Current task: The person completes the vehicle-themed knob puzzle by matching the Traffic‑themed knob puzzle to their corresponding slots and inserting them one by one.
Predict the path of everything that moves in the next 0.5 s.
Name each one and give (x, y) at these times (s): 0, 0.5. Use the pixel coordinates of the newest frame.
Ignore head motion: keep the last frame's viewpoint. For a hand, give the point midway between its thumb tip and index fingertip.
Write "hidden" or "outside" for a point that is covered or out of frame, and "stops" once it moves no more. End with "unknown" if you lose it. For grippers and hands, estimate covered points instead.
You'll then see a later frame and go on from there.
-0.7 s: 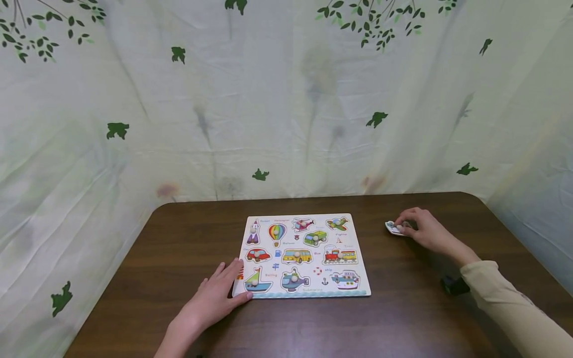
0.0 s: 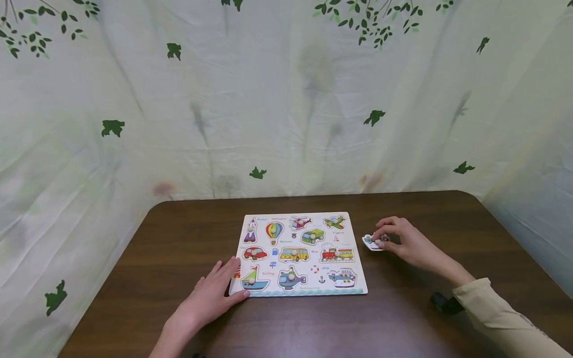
white ship puzzle piece: (373, 243) (357, 258)
right hand: (368, 244) (351, 259)

